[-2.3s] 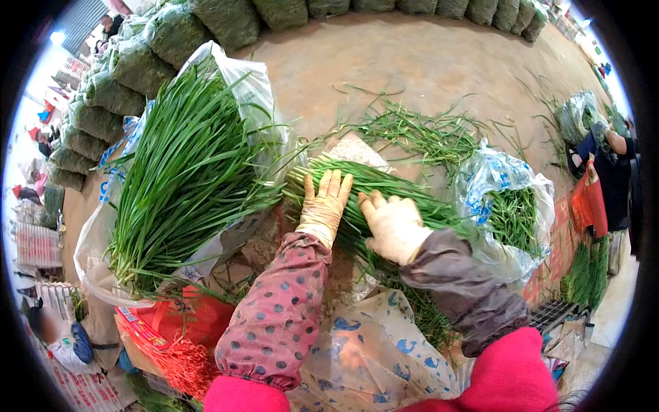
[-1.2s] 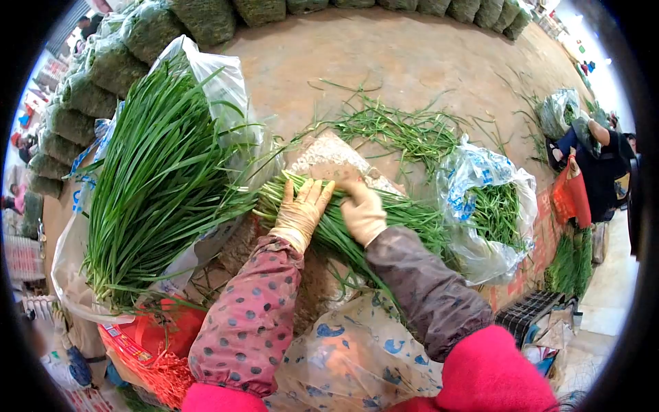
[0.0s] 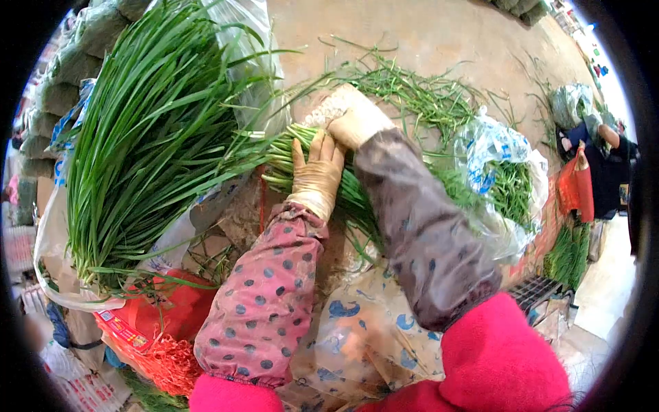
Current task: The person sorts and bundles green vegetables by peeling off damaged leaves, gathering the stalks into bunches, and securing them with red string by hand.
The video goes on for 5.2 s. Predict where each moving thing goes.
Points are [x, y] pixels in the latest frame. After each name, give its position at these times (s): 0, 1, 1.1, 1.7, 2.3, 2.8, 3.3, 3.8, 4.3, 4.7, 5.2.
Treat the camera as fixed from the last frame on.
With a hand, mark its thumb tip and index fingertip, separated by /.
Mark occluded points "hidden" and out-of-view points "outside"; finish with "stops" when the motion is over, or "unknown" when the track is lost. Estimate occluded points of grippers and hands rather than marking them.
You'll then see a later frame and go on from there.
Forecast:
thick bunch of green chives: [350, 180] [364, 179] [365, 179] [378, 221] [374, 217] [373, 216] [374, 223] [380, 222] [397, 214] [382, 213] [373, 227]
red tying string: hidden [299, 225] [292, 222] [311, 250] [326, 201] [323, 200] [325, 206] [333, 203] hidden hidden hidden
left hand: [323, 175]/[337, 142] [279, 241]/[281, 230] [273, 238]/[272, 222] [319, 233]/[321, 225] [327, 211]/[333, 227] [324, 211]/[330, 225] [324, 210]/[330, 223] [332, 217]/[332, 164] [328, 222]/[325, 211] [320, 210]/[319, 195] [316, 220]/[321, 214]
right hand: [322, 118]/[323, 110] [344, 124]/[349, 124] [343, 126]/[349, 125] [329, 194]/[331, 179] [330, 190]/[332, 167] [333, 192]/[334, 165] [325, 191]/[325, 171] [331, 186]/[328, 171] [337, 166]/[330, 154] [353, 247]/[334, 192] [440, 220]/[436, 198]

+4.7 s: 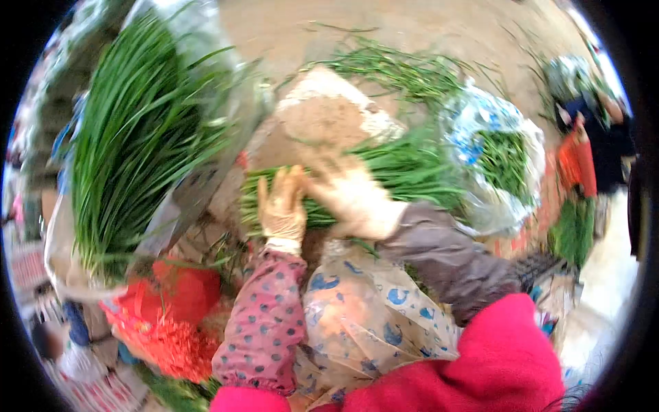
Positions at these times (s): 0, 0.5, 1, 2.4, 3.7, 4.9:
thick bunch of green chives: [355, 185] [327, 219] [340, 153] [335, 161] [363, 168] [344, 191]
red tying string: hidden hidden hidden [303, 179] [312, 232] [286, 322]
left hand: [297, 188]/[295, 173] [287, 196]/[293, 190] [305, 179]/[317, 175] [326, 210]/[304, 150] [301, 211]/[281, 166] [292, 325]/[277, 307]
right hand: [328, 220]/[302, 168] [411, 188]/[404, 166] [338, 119]/[318, 118] [314, 146]/[309, 151] [372, 258]/[370, 247] [389, 184]/[361, 144]

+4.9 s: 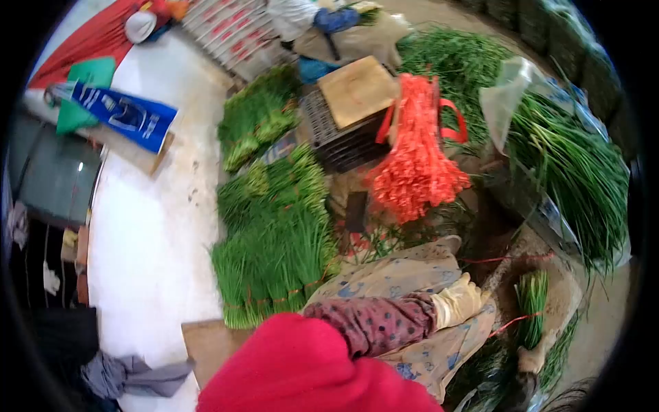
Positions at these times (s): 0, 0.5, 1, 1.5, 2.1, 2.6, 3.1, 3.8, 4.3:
thick bunch of green chives: [530, 324] [539, 356] [280, 153] [199, 258] [211, 221] [230, 207] [230, 207] hidden hidden
red tying string: [520, 318] [570, 347] [288, 121] [205, 253] [221, 211] [233, 199] [233, 199] hidden hidden
red tying string: hidden hidden hidden hidden hidden hidden [386, 178] [375, 140] hidden
left hand: [472, 305]/[482, 292] [482, 368]/[508, 315] [225, 216]/[214, 153] [221, 263]/[208, 236] [223, 240]/[205, 233] [311, 214]/[313, 205] [376, 179]/[374, 170] [344, 127]/[361, 117] [548, 307]/[554, 307]
right hand: [523, 351]/[547, 330] [535, 376]/[561, 367] [285, 279]/[269, 216] [442, 309]/[446, 286] [465, 317]/[471, 299] [473, 361]/[484, 348] [455, 398]/[464, 390] [467, 376]/[476, 368] [528, 307]/[538, 293]

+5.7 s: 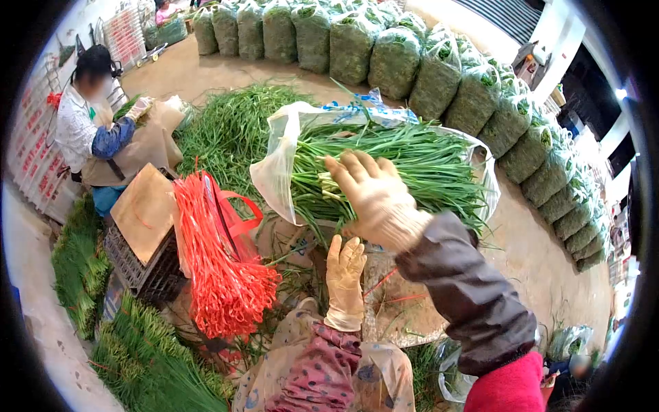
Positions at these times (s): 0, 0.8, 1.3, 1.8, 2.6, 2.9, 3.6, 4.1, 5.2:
small bunch of green chives: [381, 185] [434, 152] [587, 241] [478, 369] [481, 305] [497, 287] [461, 400] [441, 411] outside
left hand: [357, 257]/[337, 236] [351, 235]/[342, 216] [441, 319]/[463, 328] [478, 390]/[483, 379] [480, 302]/[482, 307] [458, 327]/[460, 300] [474, 369]/[480, 374] outside/[449, 405] outside/[406, 408]
right hand: [354, 223]/[337, 159] [419, 113]/[423, 106] [559, 259]/[562, 239] outside [472, 322]/[479, 302] [492, 306]/[495, 295] outside/[459, 407] [476, 398]/[453, 395] [443, 405]/[435, 404]

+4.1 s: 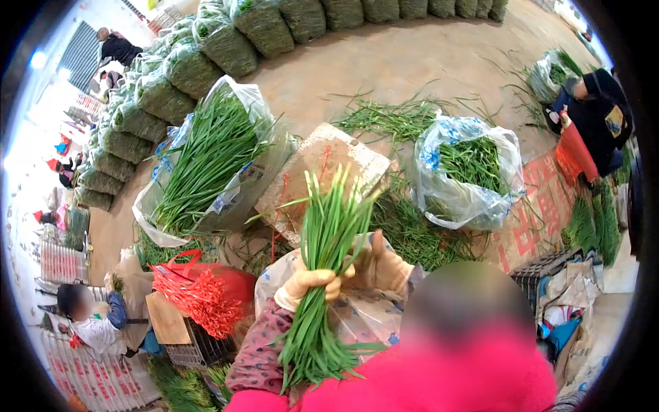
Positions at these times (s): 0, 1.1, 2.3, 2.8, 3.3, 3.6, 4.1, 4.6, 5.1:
small bunch of green chives: [321, 273] [330, 309] [328, 297] [323, 304] [321, 298] [332, 298] [320, 302] [325, 309] [325, 314]
left hand: [330, 274]/[346, 259] [345, 325]/[334, 284] [335, 320]/[330, 300] [333, 324]/[330, 307] [334, 322]/[331, 297] [341, 322]/[339, 299] [325, 332]/[334, 308] [331, 339]/[334, 319] [331, 344]/[337, 319]
right hand: [375, 231]/[336, 248] [344, 262]/[347, 264] [362, 266]/[364, 243] [426, 228]/[424, 228] [326, 335]/[334, 331] [348, 385]/[360, 387] [393, 256]/[382, 229] [381, 246]/[372, 236] [386, 229]/[383, 224]

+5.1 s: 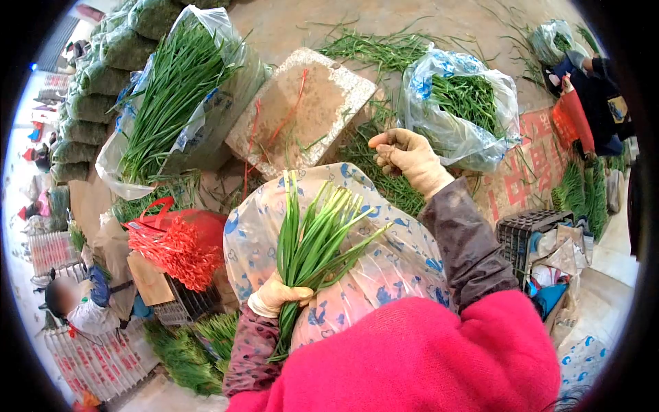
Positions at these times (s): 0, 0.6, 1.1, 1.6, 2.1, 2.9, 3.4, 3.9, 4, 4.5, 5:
small bunch of green chives: [304, 257] [306, 257] [318, 256] [304, 236] [311, 237] [351, 158] [357, 207] [371, 205] [349, 181] [349, 156] [306, 91]
left hand: [312, 294]/[318, 262] [315, 291]/[317, 266] [320, 285]/[317, 252] [310, 277]/[317, 240] [319, 257]/[328, 222] [299, 213]/[277, 99] [326, 174]/[328, 133] [356, 173]/[361, 159] [337, 160]/[337, 134] [252, 171]/[250, 162] [279, 135]/[275, 126]
right hand: [375, 155]/[370, 149] [365, 162]/[359, 157] [327, 183]/[329, 176] [388, 230]/[369, 187] [347, 165]/[339, 149] [322, 123]/[310, 107] [274, 138]/[257, 111] [338, 77]/[335, 35] [341, 159]/[338, 75] [366, 177]/[355, 142] [315, 106]/[316, 82]

